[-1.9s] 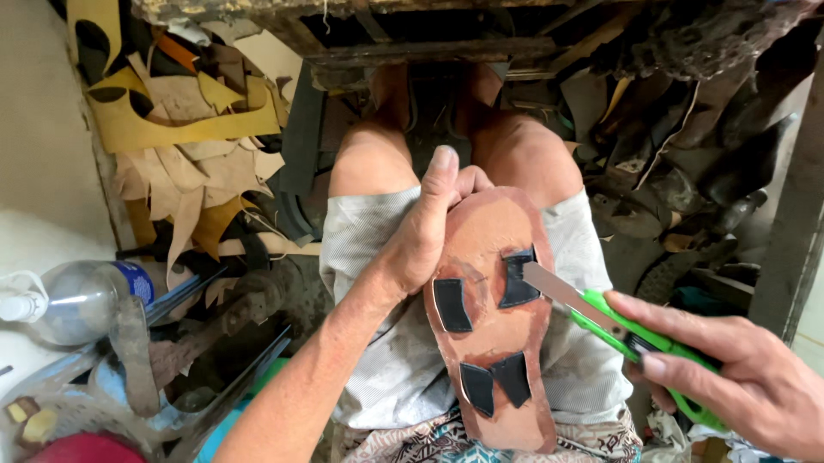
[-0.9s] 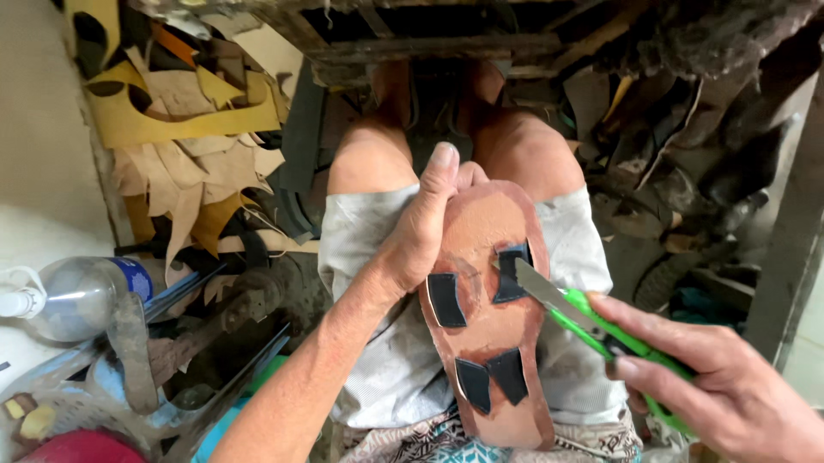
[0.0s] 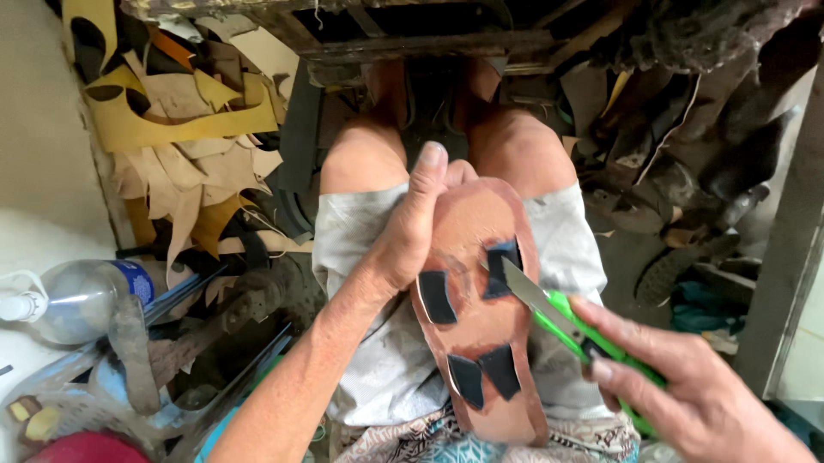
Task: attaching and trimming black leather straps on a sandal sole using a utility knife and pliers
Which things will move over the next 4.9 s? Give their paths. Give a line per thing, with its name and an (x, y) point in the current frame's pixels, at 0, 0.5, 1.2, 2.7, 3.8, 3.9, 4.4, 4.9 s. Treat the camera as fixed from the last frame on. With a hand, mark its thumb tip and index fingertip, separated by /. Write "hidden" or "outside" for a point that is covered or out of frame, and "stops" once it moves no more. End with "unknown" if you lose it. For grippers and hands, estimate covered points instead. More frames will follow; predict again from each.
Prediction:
green utility knife: (579, 337) (576, 347) (577, 353) (599, 329) (606, 343) (597, 334) (577, 340) (604, 395)
left hand: (432, 146)/(456, 214) (426, 142)/(452, 211) (429, 143)/(449, 208) (432, 144)/(452, 214) (431, 149)/(459, 218) (431, 148)/(450, 215) (433, 144)/(453, 214) (423, 135)/(442, 205)
right hand: (606, 372)/(577, 299) (607, 385)/(579, 312) (596, 392)/(580, 317) (635, 368)/(586, 300) (635, 378)/(581, 308) (631, 380)/(582, 310) (617, 387)/(578, 311) (639, 435)/(601, 366)

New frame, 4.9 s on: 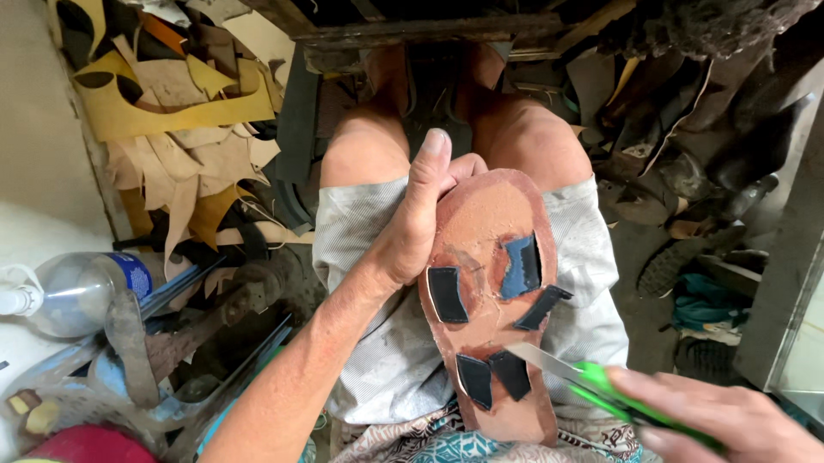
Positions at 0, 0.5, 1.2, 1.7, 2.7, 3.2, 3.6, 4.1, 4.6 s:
brown sandal sole with black straps: (489, 309) (499, 321) (534, 371) (571, 300) (556, 330) (492, 314) (483, 303) stops
green utility knife: (615, 397) (617, 212) (664, 230) outside (707, 171) (619, 407) (602, 407) stops
left hand: (438, 134)/(455, 207) (482, 159)/(477, 210) (557, 287)/(515, 251) (383, 331)/(369, 236) (555, 433)/(574, 314) (467, 371)/(505, 317) (432, 316)/(492, 308) (442, 320)/(497, 309) (444, 321)/(499, 313)
right hand: (652, 439)/(613, 368) (529, 311)/(669, 197) (580, 317)/(700, 192) (750, 302)/outside (631, 245)/(756, 139) (651, 454)/(628, 367) (627, 448)/(613, 379) (633, 451)/(613, 382) (635, 444)/(602, 371)

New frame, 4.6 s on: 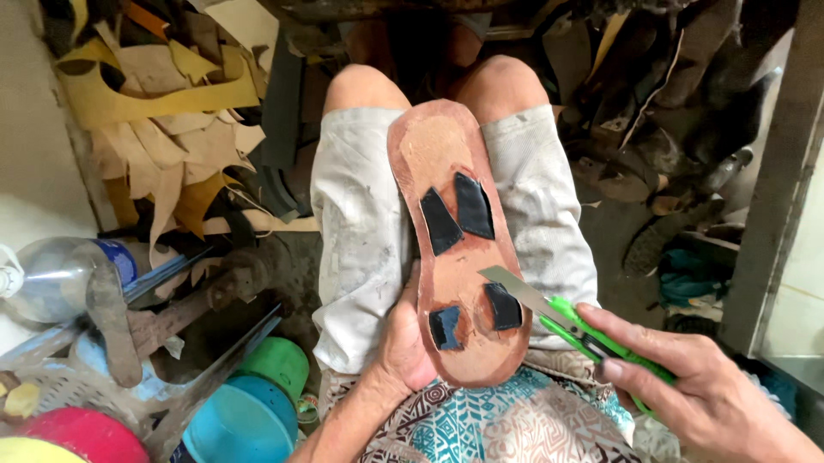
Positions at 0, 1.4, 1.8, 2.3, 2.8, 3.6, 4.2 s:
green utility knife: (579, 333) (561, 319) (556, 322) (558, 325) (558, 335) (577, 355) (561, 354)
right hand: (611, 368)/(579, 304) (607, 362)/(565, 301) (606, 362)/(565, 302) (604, 370)/(565, 309) (599, 377)/(568, 316) (613, 396)/(582, 332) (593, 397)/(572, 335)

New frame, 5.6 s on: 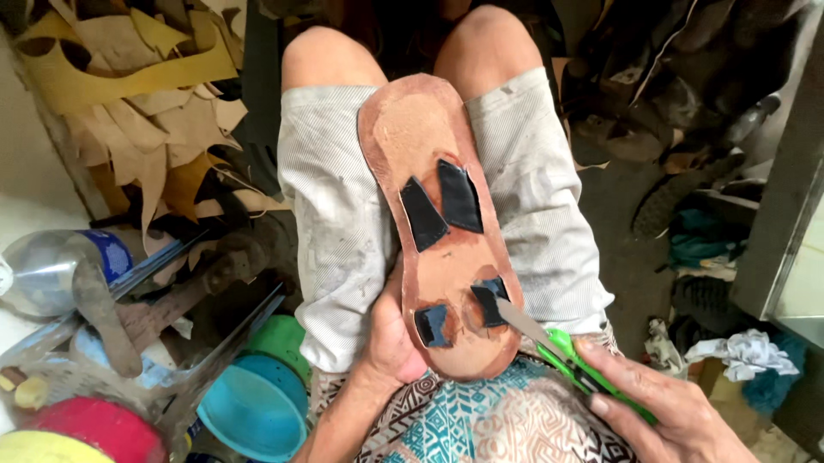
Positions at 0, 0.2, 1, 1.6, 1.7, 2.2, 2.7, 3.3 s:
green utility knife: (574, 364) (548, 343) (563, 354) (544, 349) (553, 355) (563, 365) (575, 389) (542, 216)
left hand: (408, 254)/(460, 235) (404, 256)/(454, 238) (409, 258)/(456, 239) (405, 258)/(450, 240) (407, 257)/(457, 241) (408, 256)/(453, 238) (403, 247)/(454, 232) (427, 304)/(450, 246)
right hand: (596, 396)/(574, 333) (587, 393)/(566, 333) (601, 406)/(578, 342) (585, 399)/(559, 337) (592, 408)/(570, 348) (595, 414)/(578, 351) (606, 425)/(576, 369) (480, 311)/(584, 203)

